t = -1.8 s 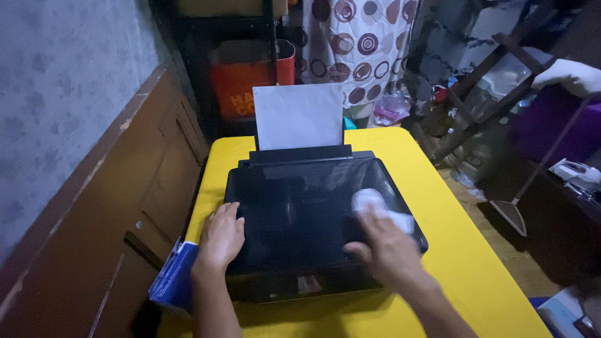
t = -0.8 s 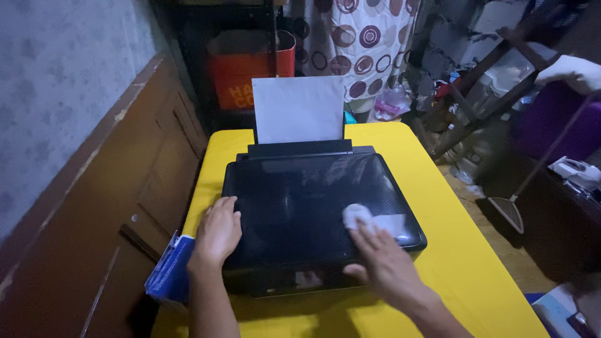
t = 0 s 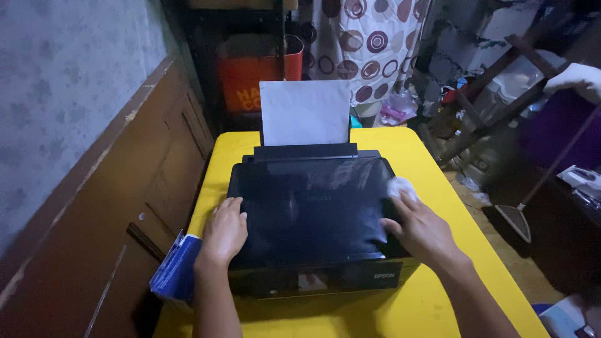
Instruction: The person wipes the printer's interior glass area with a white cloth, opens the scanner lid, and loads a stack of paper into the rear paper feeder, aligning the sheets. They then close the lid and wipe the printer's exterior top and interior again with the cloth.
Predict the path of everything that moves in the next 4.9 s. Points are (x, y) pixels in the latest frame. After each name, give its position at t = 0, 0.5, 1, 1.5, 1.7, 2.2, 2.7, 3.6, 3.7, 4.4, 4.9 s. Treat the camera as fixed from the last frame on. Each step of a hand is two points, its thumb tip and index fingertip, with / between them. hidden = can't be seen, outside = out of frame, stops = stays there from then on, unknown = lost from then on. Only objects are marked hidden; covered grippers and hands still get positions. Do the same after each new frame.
white cloth: (401, 189) (286, 189) (333, 160) (405, 167) (410, 183) (411, 195) (403, 168) (382, 142) (383, 142) (342, 183) (268, 166)
black scanner lid with white underside: (321, 208) (321, 208) (321, 208) (321, 208) (321, 208) (321, 199) (323, 141) (316, 103) stops
left hand: (244, 212)/(238, 198) (248, 214)/(239, 197) (258, 220)/(242, 195) (307, 279)/(305, 218) (307, 275)/(306, 219) (311, 252)/(306, 210) (267, 145)/(247, 110) (251, 154)/(227, 124) (250, 158)/(227, 130) (240, 203)/(231, 181) (237, 202)/(230, 185)
right hand: (384, 223)/(394, 192) (278, 225)/(275, 196) (320, 187)/(326, 161) (394, 179)/(397, 167) (410, 186)/(414, 179) (410, 195)/(412, 187) (406, 146)/(404, 140) (384, 125)/(396, 106) (384, 128)/(395, 107) (350, 197)/(341, 180) (286, 174)/(271, 167)

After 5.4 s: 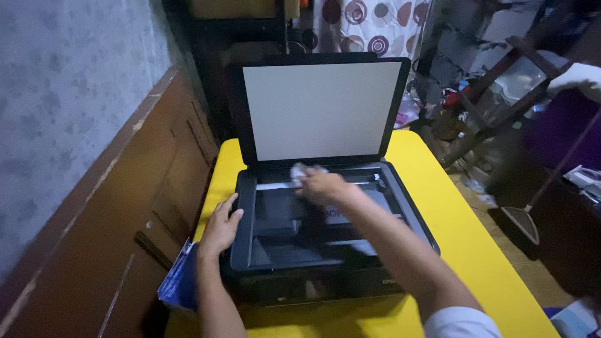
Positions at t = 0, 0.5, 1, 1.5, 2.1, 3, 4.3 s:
white cloth: (300, 175) (374, 170) (288, 189) (298, 198) (370, 184) (340, 209) (274, 243)
right hand: (301, 194)/(301, 181) (375, 181)/(374, 178) (297, 189)/(285, 180) (300, 214)/(294, 197) (381, 197)/(373, 189) (341, 233)/(340, 215) (284, 272)/(270, 254)

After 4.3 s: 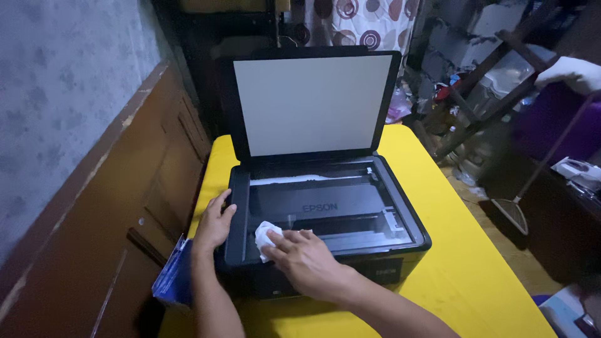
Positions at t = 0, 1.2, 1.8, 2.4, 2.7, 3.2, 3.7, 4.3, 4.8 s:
white cloth: (268, 237) (404, 176) (377, 160) (395, 193) (403, 207) (406, 214) (408, 210) (263, 168) (246, 194)
right hand: (278, 265)/(264, 247) (410, 181)/(403, 177) (389, 168)/(378, 162) (408, 203)/(392, 197) (416, 222)/(400, 211) (418, 229)/(409, 220) (420, 220)/(410, 212) (281, 180)/(263, 173) (269, 217)/(245, 209)

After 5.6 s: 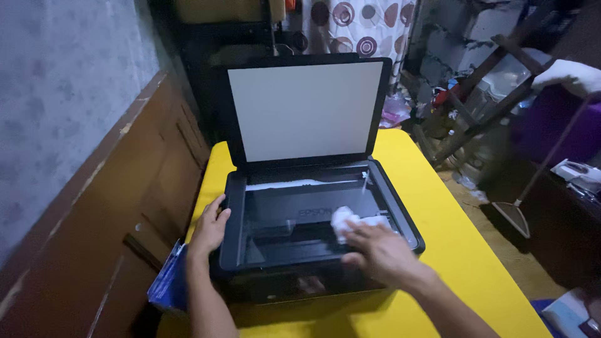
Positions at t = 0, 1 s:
white cloth: (347, 222) (422, 223)
left hand: (229, 210)/(223, 195) (227, 103)/(202, 74)
right hand: (346, 260)/(343, 229) (416, 233)/(419, 225)

